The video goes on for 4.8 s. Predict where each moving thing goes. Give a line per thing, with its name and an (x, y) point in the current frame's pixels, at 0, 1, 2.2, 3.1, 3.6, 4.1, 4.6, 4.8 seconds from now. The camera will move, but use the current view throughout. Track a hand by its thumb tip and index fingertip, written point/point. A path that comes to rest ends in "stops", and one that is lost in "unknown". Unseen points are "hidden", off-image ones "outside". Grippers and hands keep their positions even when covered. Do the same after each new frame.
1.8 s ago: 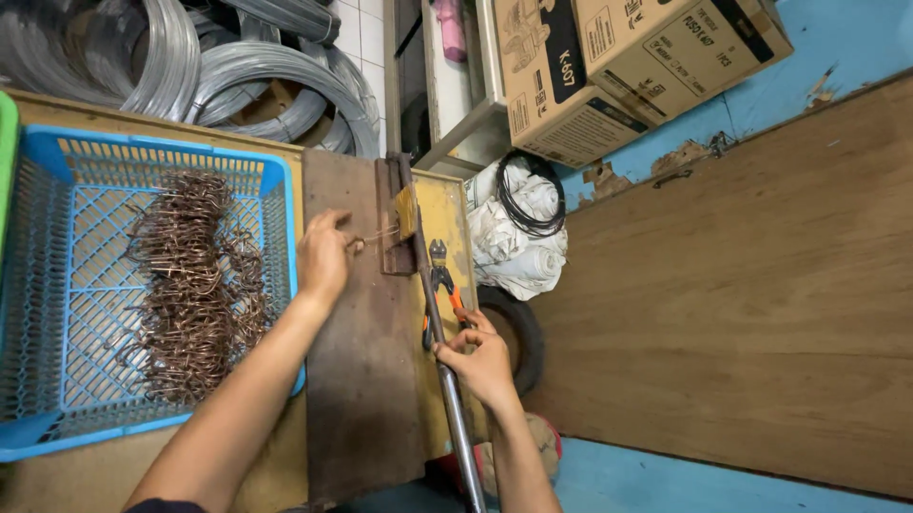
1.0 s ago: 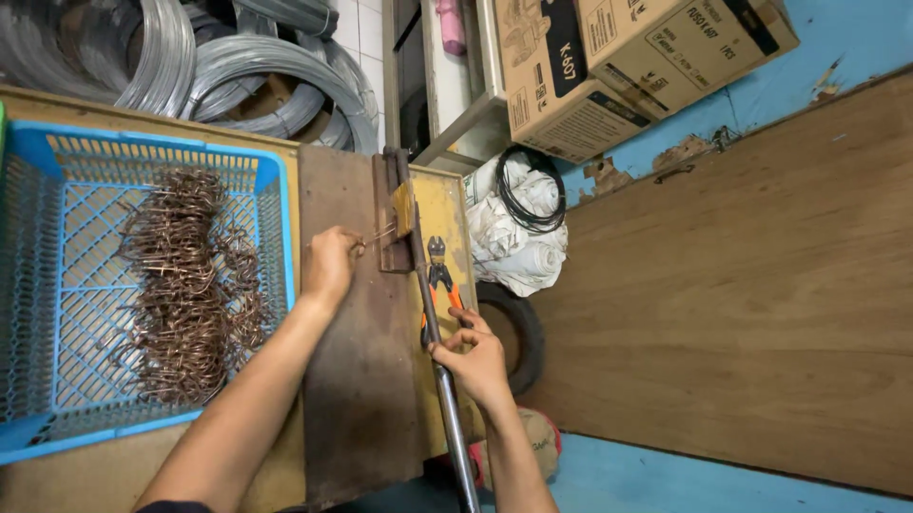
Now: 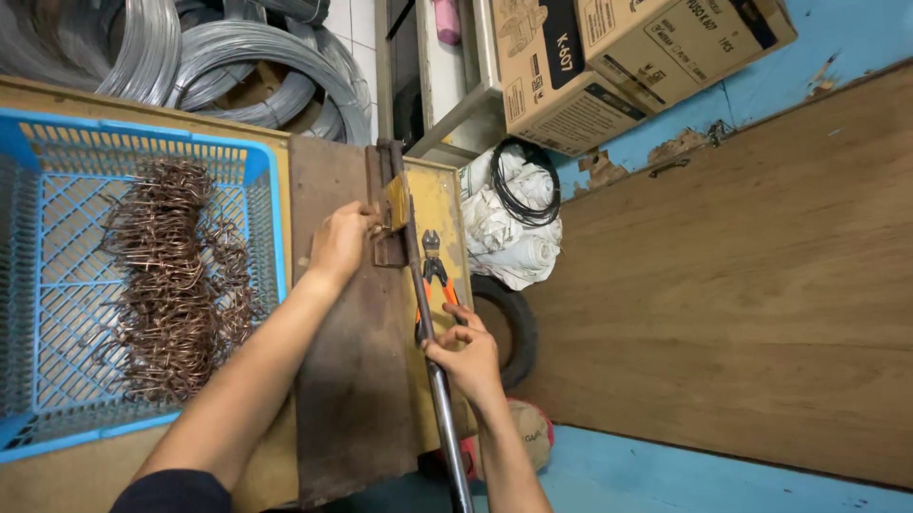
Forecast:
long steel lever of the wire bender: (429, 336) (418, 342) (416, 331) (412, 321) (413, 330) (411, 333) (443, 330) (437, 327)
copper-coloured wire clip: (389, 227) (394, 227) (397, 227) (396, 229) (398, 232) (397, 231) (400, 259) (394, 274)
left hand: (375, 222)/(380, 225) (387, 218)/(386, 217) (390, 217)/(388, 211) (390, 218)/(390, 214) (394, 219)/(389, 215) (389, 223)/(381, 215) (398, 261)/(397, 256) (381, 277)/(379, 273)
right hand: (425, 346)/(435, 345) (432, 295)/(384, 327) (411, 297)/(385, 359) (411, 298)/(385, 356) (412, 307)/(394, 352) (407, 332)/(420, 336) (435, 316)/(449, 319) (431, 321)/(443, 320)

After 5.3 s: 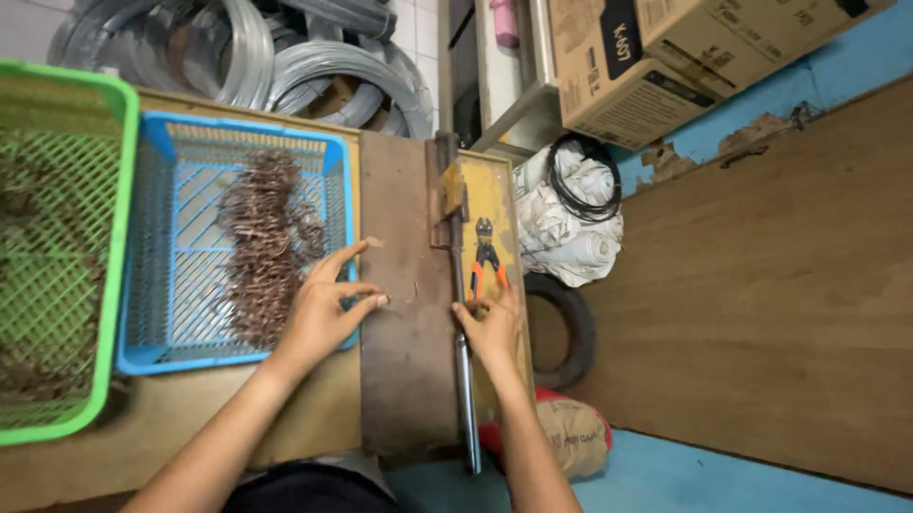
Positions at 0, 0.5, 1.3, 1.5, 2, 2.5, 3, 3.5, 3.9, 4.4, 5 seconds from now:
long steel lever of the wire bender: (459, 313) (462, 312) (462, 312) (462, 312) (462, 312) (462, 312) (462, 312) (466, 312) (476, 319) (487, 317) (472, 319)
copper-coloured wire clip: (399, 299) (304, 315) hidden hidden hidden hidden hidden hidden hidden hidden hidden
copper-coloured wire clip: hidden hidden hidden hidden (24, 248) (112, 210) (350, 226) (431, 218) (428, 205) (450, 215) (456, 212)
left hand: (383, 301)/(383, 293) (299, 311)/(302, 306) (51, 298)/(58, 306) outside outside (50, 242)/(27, 217) (319, 238)/(323, 231) (410, 221)/(410, 219) (413, 208)/(410, 206) (441, 216)/(441, 213) (440, 211)/(445, 212)
right hand: (456, 304)/(467, 305) (310, 356)/(309, 335) (211, 224)/(213, 217) (55, 235)/(52, 225) (19, 240)/(46, 232) (102, 209)/(115, 220) (339, 229)/(339, 237) (462, 305)/(476, 310) (468, 321)/(480, 322) (479, 315)/(491, 315) (476, 310)/(449, 318)

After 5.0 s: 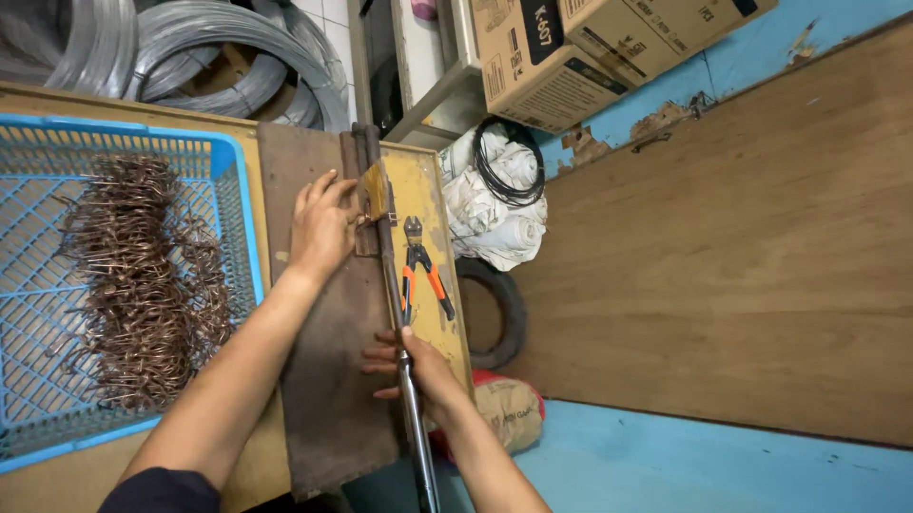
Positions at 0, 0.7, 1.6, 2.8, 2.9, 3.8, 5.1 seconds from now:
long steel lever of the wire bender: (401, 335) (400, 327) (396, 318) (410, 333) (419, 327) (392, 333) (385, 331)
copper-coloured wire clip: (375, 218) (375, 220) (375, 219) (365, 228) (368, 236) (307, 288) hidden
left hand: (356, 217)/(362, 218) (360, 213)/(361, 210) (368, 215)/(364, 199) (366, 223)/(366, 221) (367, 239)/(365, 230) (287, 292)/(280, 285) (64, 332)/(65, 303)
right hand: (405, 328)/(376, 336) (405, 297)/(391, 359) (390, 304)/(379, 358) (398, 325)/(407, 329) (409, 316)/(417, 319) (383, 322)/(405, 301) (132, 274)/(118, 259)

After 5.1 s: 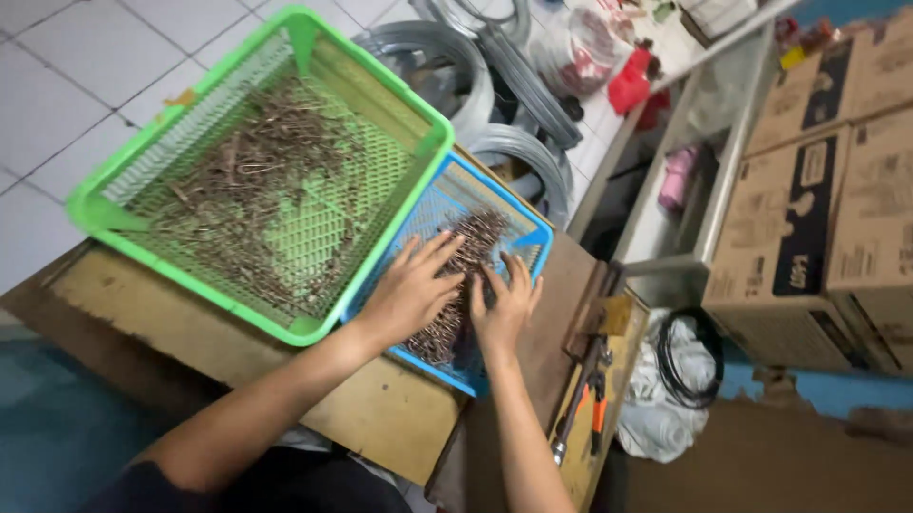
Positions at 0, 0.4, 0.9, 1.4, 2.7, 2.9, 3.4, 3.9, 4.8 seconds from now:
long steel lever of the wire bender: (568, 420) (568, 420) (568, 420) (568, 420) (571, 429) (572, 430) (606, 443) (605, 443) (580, 436)
copper-coloured wire clip: hidden hidden (305, 227) (344, 220) (589, 325) (593, 323) (587, 322) (598, 333) (610, 338)
left hand: (457, 292)/(466, 278) (283, 211)/(278, 192) (269, 211)/(265, 187) (279, 188)/(277, 171) (571, 317)/(572, 315) (574, 316)/(575, 314) (578, 313)/(574, 307) (593, 323)/(590, 318) (607, 327)/(606, 332)
right hand: (477, 279)/(480, 267) (301, 214)/(317, 212) (301, 232)/(319, 232) (357, 223)/(362, 236) (572, 419)/(576, 432) (564, 426)/(568, 439) (596, 441)/(605, 452) (597, 444)/(604, 450) (584, 426)/(558, 416)

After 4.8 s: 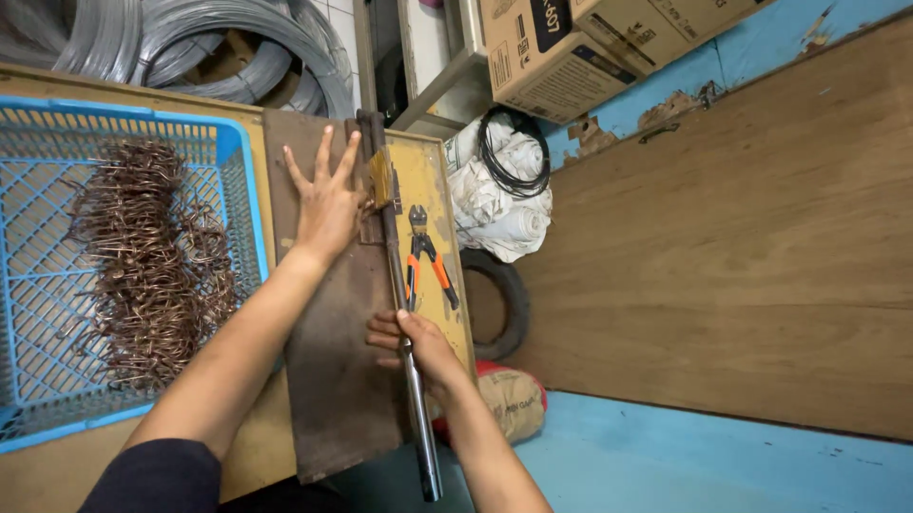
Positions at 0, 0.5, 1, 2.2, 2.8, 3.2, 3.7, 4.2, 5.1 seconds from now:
long steel lever of the wire bender: (402, 321) (405, 317) (404, 306) (403, 301) (404, 321) (430, 300) (433, 306) (403, 313) (403, 314)
copper-coloured wire clip: (378, 205) (380, 204) (382, 207) (382, 208) (376, 208) (374, 211) (383, 219) (349, 256) (217, 278)
left hand: (368, 195)/(371, 202) (370, 191)/(371, 200) (375, 195)/(372, 195) (377, 200)/(367, 192) (368, 200)/(366, 197) (373, 205)/(373, 203) (377, 221)/(375, 215) (342, 250)/(339, 245) (194, 297)/(192, 284)
right hand: (401, 310)/(378, 313) (411, 275)/(390, 333) (402, 278)/(385, 340) (404, 284)/(392, 329) (390, 317)/(406, 319) (414, 292)/(424, 297) (417, 296)/(429, 301) (395, 314)/(410, 319) (248, 287)/(245, 281)

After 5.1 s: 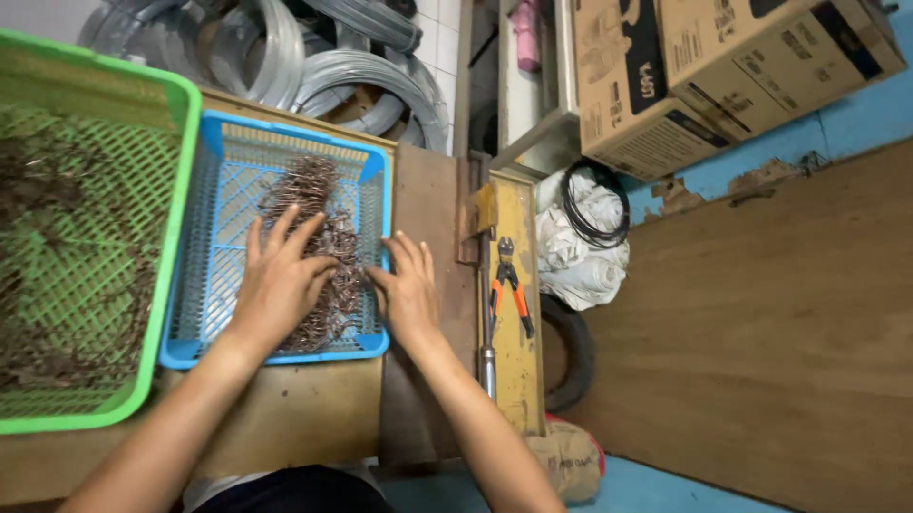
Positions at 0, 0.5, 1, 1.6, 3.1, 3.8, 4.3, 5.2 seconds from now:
long steel lever of the wire bender: (486, 331) (486, 331) (486, 331) (486, 331) (485, 332) (511, 328) (494, 331) (494, 332)
copper-coloured wire clip: hidden hidden hidden (50, 195) (460, 229) (467, 230) (480, 229) (485, 230)
left hand: (333, 278)/(333, 268) (315, 291)/(315, 289) (41, 287)/(34, 270) outside (441, 227)/(442, 226) (459, 224)/(455, 206) (469, 231)/(469, 230) (475, 223)/(474, 222)
right hand: (368, 279)/(367, 274) (353, 265)/(349, 251) (80, 263)/(89, 237) (55, 197)/(73, 210) (480, 333)/(492, 337) (504, 327)/(517, 333) (485, 331)/(501, 337) (503, 294)/(488, 342)

